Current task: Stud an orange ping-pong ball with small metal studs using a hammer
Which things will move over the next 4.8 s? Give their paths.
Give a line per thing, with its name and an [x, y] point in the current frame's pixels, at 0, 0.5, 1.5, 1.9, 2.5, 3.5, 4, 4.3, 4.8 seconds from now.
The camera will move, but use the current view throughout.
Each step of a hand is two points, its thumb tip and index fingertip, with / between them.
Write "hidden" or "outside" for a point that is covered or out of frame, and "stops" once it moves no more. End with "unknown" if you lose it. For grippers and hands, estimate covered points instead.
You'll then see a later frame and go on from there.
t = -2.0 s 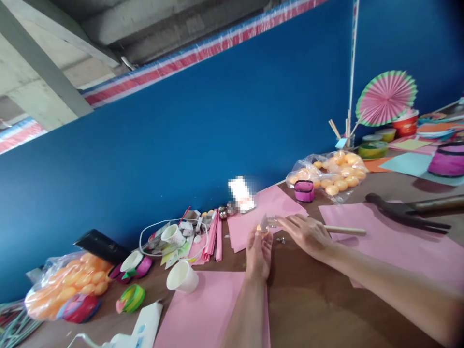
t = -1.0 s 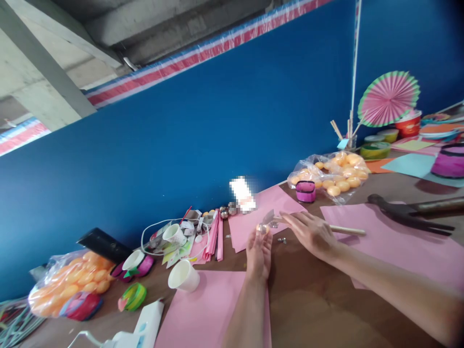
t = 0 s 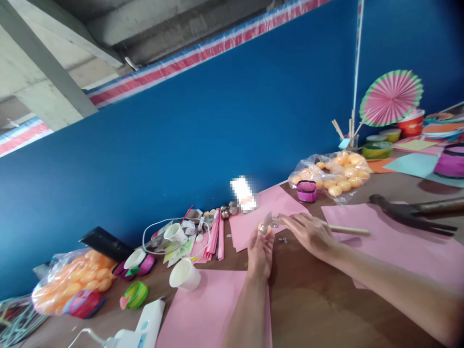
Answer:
small wooden-handled hammer: [318, 226] [317, 226] [316, 226] [315, 226] [335, 215] [342, 219] stops
right hand: [292, 224]/[280, 215] [291, 224]/[279, 215] [290, 227]/[278, 219] [292, 226]/[278, 218] [301, 210]/[295, 205] [282, 243]/[269, 241] [287, 274]/[265, 271] unknown

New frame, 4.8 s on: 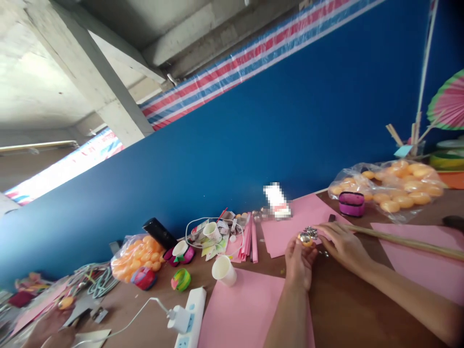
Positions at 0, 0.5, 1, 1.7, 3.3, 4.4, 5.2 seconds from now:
studded orange ping-pong ball: [307, 240] [350, 255] [311, 234] [314, 234] [313, 239] [312, 242] [318, 240]
slim metal hand tool: hidden hidden hidden hidden [258, 240] [248, 247] [294, 240]
left hand: [298, 239]/[302, 236] [363, 266]/[355, 253] [312, 236]/[305, 228] [308, 230]/[299, 212] [260, 252]/[259, 252] [159, 275]/[157, 257] [289, 250]/[288, 250]
right hand: [322, 235]/[314, 227] [325, 235]/[315, 228] [320, 245]/[310, 228] [318, 239]/[312, 227] [316, 242]/[309, 232] [314, 248]/[308, 236] [313, 243]/[309, 232]

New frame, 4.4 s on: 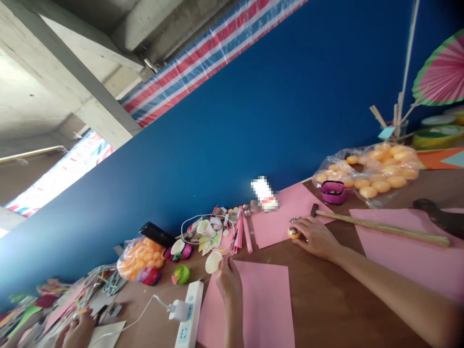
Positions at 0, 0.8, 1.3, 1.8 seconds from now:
slim metal hand tool: [232, 246] [279, 232] [283, 232] [252, 241]
left hand: [147, 285]/[143, 270] [273, 243]/[273, 242] [276, 243]/[274, 240] [251, 254]/[243, 240]

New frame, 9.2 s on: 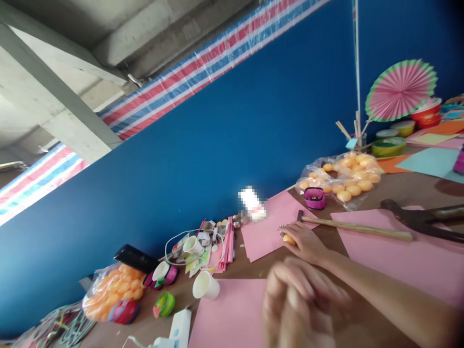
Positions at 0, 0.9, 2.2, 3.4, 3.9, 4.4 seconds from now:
left hand: [281, 275]/[289, 273] [274, 241]/[269, 238] [266, 237]/[268, 234] [270, 238]/[276, 243] [274, 239]/[269, 232] [291, 247]/[283, 233]
right hand: [287, 240]/[280, 231] [287, 240]/[281, 232] [286, 240]/[280, 232] [290, 229]/[285, 230] [287, 235]/[286, 232] [290, 232]/[282, 226]

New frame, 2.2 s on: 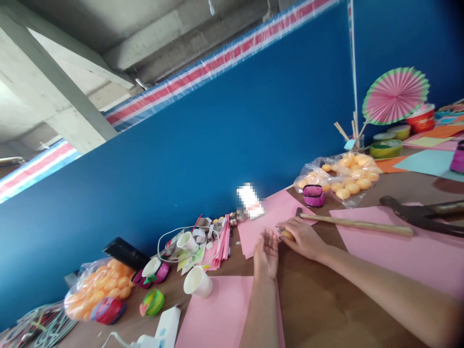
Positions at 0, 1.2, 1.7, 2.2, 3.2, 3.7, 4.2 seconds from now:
small wooden-handled hammer: [352, 223] [352, 223] [352, 223] [352, 223] [352, 224] [331, 213] [313, 223]
studded orange ping-pong ball: [286, 235] [283, 226] [282, 229] [284, 234] [269, 234] stops
left hand: [262, 233]/[265, 230] [266, 233]/[272, 238] [271, 233]/[266, 228] [288, 243]/[280, 228] [275, 235]/[265, 227] [267, 233]/[261, 229] [273, 236]/[263, 227]
right hand: [283, 235]/[277, 228] [287, 223]/[282, 225] [284, 229]/[283, 228] [287, 227]/[279, 222] [314, 215]/[308, 215] [303, 214]/[290, 210] [288, 225]/[282, 221]

